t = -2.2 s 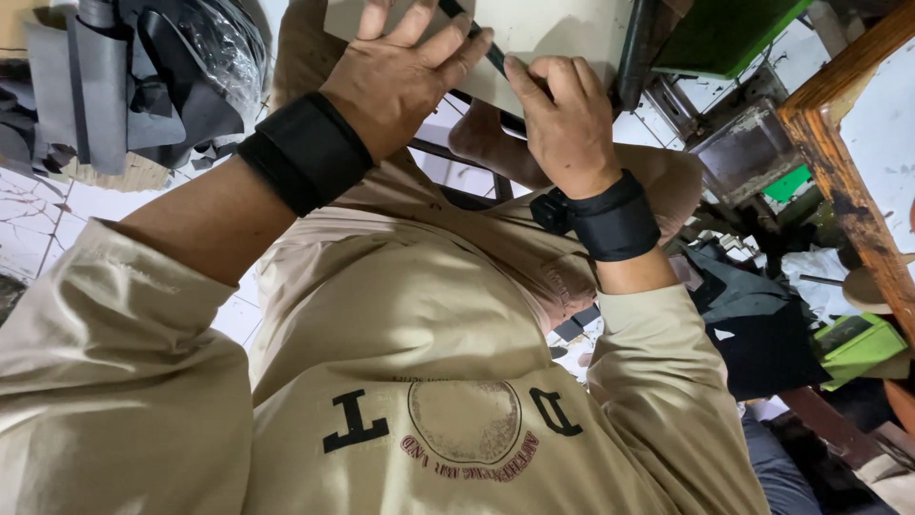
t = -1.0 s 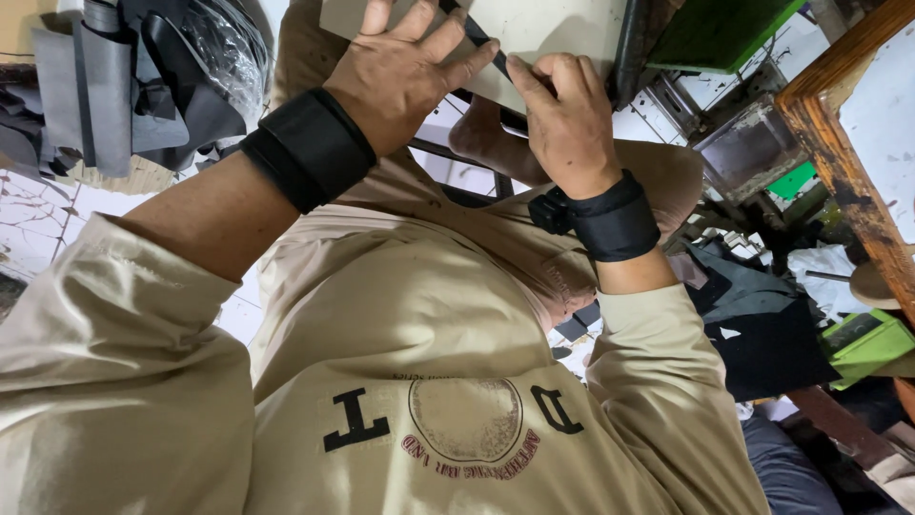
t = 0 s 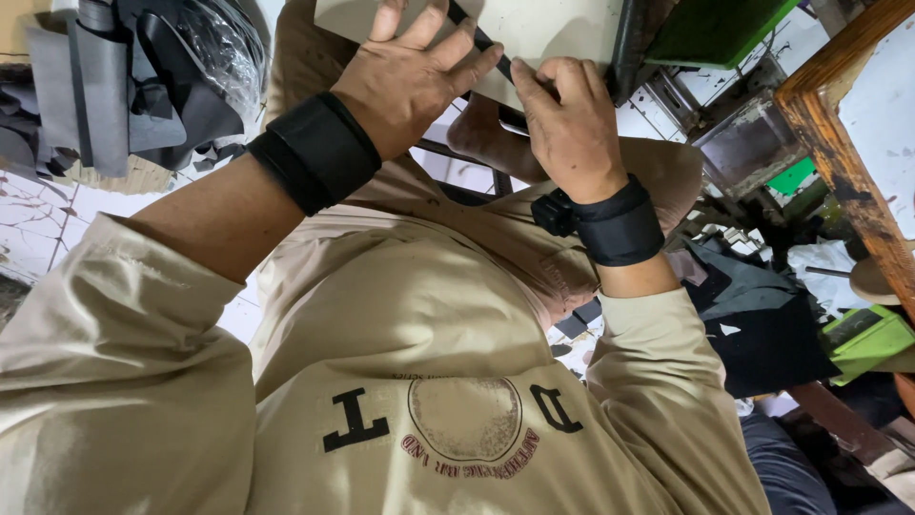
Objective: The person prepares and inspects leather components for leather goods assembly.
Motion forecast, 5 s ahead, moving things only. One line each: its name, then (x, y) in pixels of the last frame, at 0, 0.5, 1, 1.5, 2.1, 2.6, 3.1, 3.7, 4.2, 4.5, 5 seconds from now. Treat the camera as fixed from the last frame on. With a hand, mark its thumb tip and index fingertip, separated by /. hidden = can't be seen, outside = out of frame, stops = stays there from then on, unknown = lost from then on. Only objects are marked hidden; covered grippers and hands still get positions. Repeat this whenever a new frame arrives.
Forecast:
narrow black leather strip: (485, 43) (486, 45) (488, 43) (483, 38) (494, 48) (501, 58) (486, 42) (491, 29) (487, 56) (468, 51) (466, 15)
left hand: (437, 83)/(490, 46) (439, 83)/(495, 48) (443, 83)/(497, 50) (446, 84)/(489, 36) (441, 82)/(481, 30) (445, 83)/(481, 33) unknown
right hand: (526, 97)/(511, 59) (527, 102)/(519, 68) (537, 101)/(514, 65) (535, 101)/(510, 62) (536, 102)/(501, 49) (555, 129)/(543, 89) (545, 116)/(545, 84) (560, 85)/(570, 56) (520, 19)/(499, 26) outside/(520, 2) outside

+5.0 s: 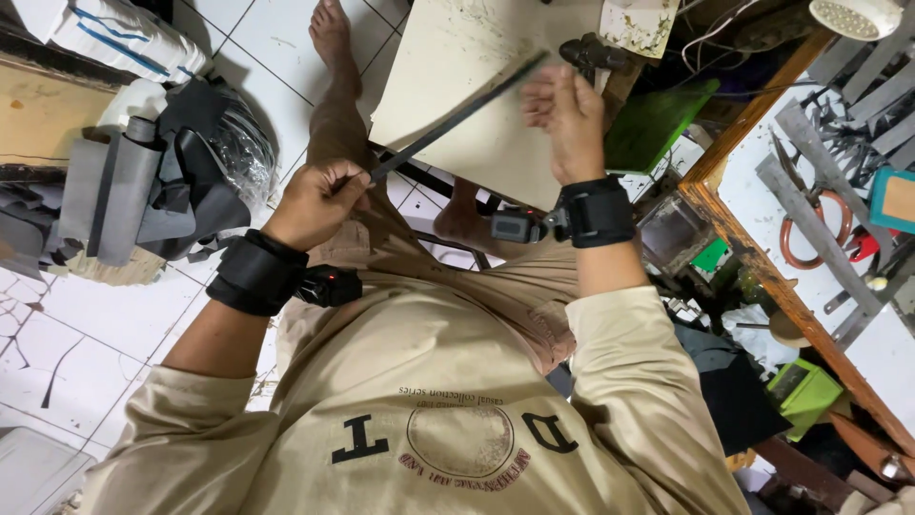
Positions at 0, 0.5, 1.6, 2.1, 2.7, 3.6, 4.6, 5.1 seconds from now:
narrow black leather strip: (455, 117) (449, 117) (454, 120) (447, 124) (446, 125) (443, 126) (504, 78) (510, 78)
dark metal hammer: (588, 66) (590, 80) (549, 60) (530, 70) (503, 96) (455, 132) (471, 124) (464, 127)
left hand: (367, 183)/(368, 189) (376, 181)/(379, 183) (388, 188)/(392, 183) (383, 192)/(387, 188) (377, 191)/(380, 191) (373, 189)/(374, 189) (427, 139)/(426, 144) (437, 128)/(428, 126)
right hand: (560, 74)/(537, 77) (577, 118)/(600, 87) (556, 87)/(571, 49) (545, 97)/(559, 56) (521, 123)/(530, 86) (486, 157)/(485, 117) (500, 144)/(508, 105) (495, 154)/(500, 114)

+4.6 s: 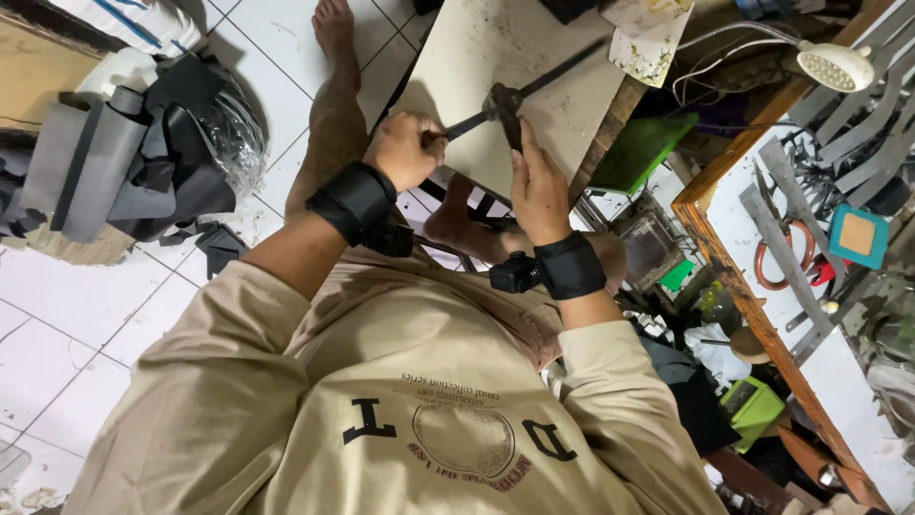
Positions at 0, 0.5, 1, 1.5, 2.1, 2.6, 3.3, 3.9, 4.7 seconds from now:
narrow black leather strip: (523, 92) (527, 93) (516, 99) (517, 93) (523, 94) (524, 91) (514, 80) (500, 108) (452, 160)
dark metal hammer: (510, 126) (500, 130) (489, 139) (479, 139) (453, 148) (469, 139) (563, 120) (564, 118) (579, 95)
left hand: (444, 141)/(441, 146) (452, 133)/(443, 129) (424, 145)/(416, 140) (421, 133)/(410, 126) (395, 128)/(396, 116) (424, 140)/(417, 130) (415, 126)/(408, 119) (425, 120)/(418, 118) (385, 122)/(381, 134)
right hand: (518, 152)/(529, 116) (510, 161)/(519, 124) (497, 168)/(503, 129) (487, 166)/(490, 127) (469, 176)/(467, 133) (484, 166)/(486, 127) (561, 150)/(572, 111) (560, 146)/(575, 106) (492, 176)/(489, 179)

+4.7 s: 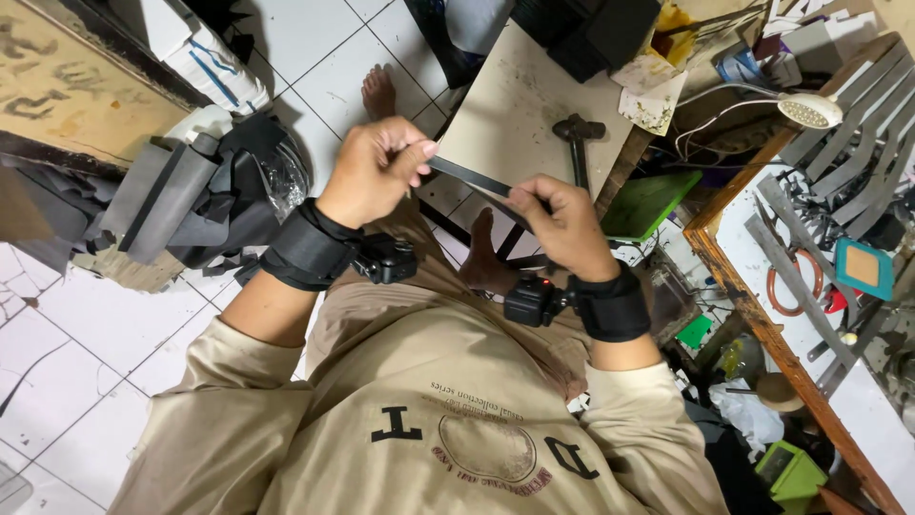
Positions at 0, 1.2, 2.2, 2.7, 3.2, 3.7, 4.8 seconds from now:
narrow black leather strip: (483, 182) (478, 171) (487, 182) (516, 175) (571, 175) (543, 182) (736, 230)
left hand: (432, 148)/(428, 158) (339, 138)/(340, 128) (471, 206)/(468, 209) (457, 201)/(462, 208) (489, 194)/(485, 199) (433, 202)/(425, 208) (617, 188)/(610, 189)
right hand: (515, 196)/(513, 200) (537, 189)/(537, 195) (502, 162)/(509, 171) (565, 149)/(570, 164) (653, 151)/(651, 165) (658, 158)/(656, 170) (850, 272)/(842, 276)

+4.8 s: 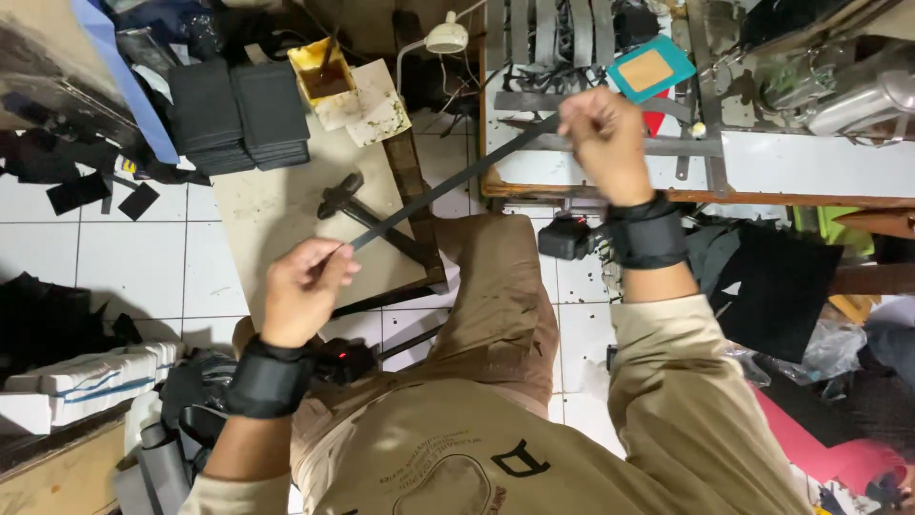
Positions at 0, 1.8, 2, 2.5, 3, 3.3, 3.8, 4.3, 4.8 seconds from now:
narrow black leather strip: (455, 180) hidden (603, 58) (602, 68) hidden hidden hidden hidden hidden
wide gray leather strip: (658, 146) (658, 146) (658, 146) (658, 146) (658, 146) (658, 146) (613, 136) (647, 15) (450, 107)
left hand: (346, 254)/(349, 254) (363, 228)/(364, 229) (360, 227)/(361, 228) (362, 230)/(364, 231) (408, 209)/(409, 207) (533, 169)/(530, 143) (558, 146)/(561, 144) (594, 96)/(593, 81) (445, 144)/(434, 102)

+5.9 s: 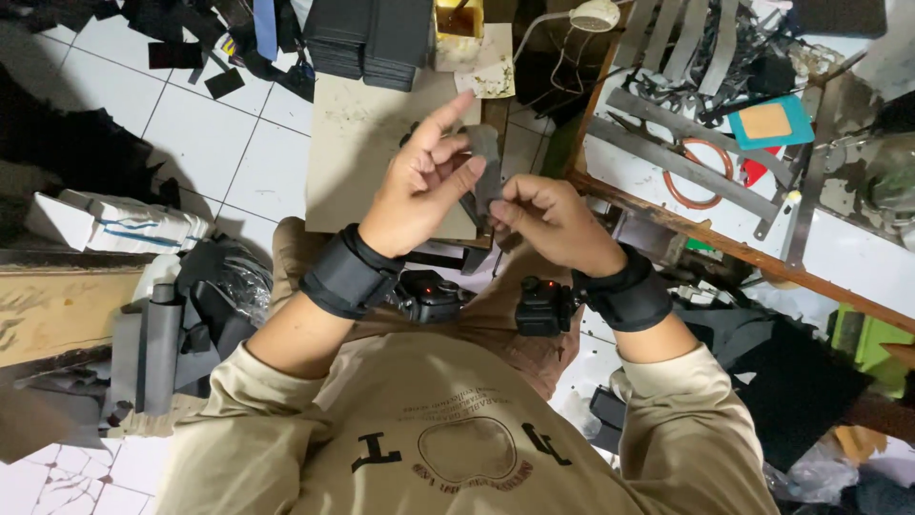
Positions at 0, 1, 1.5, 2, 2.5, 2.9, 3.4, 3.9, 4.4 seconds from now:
wide gray leather strip: (483, 157) (359, 187) (337, 173) (333, 172) (435, 174) (421, 152) (396, 150) (378, 151) (341, 144)
wide gray leather strip: (683, 169) (683, 169) (683, 169) (683, 169) (683, 169) (683, 169) (666, 171) (701, 149) hidden
left hand: (481, 170)/(477, 101) (298, 152)/(226, 98) (247, 150)/(218, 113) (230, 158)/(210, 133) (423, 194)/(437, 208) (414, 170)/(419, 162) (390, 168)/(393, 156) (384, 168)/(387, 154) (361, 173)/(359, 139)
right hand: (496, 208)/(502, 220) (495, 246)/(497, 245) (502, 199)/(497, 199) (489, 183)/(481, 183) (451, 191)/(440, 189) (625, 183)/(635, 160) (709, 201)/(718, 178) (687, 159)/(698, 140) (372, 184)/(381, 192)

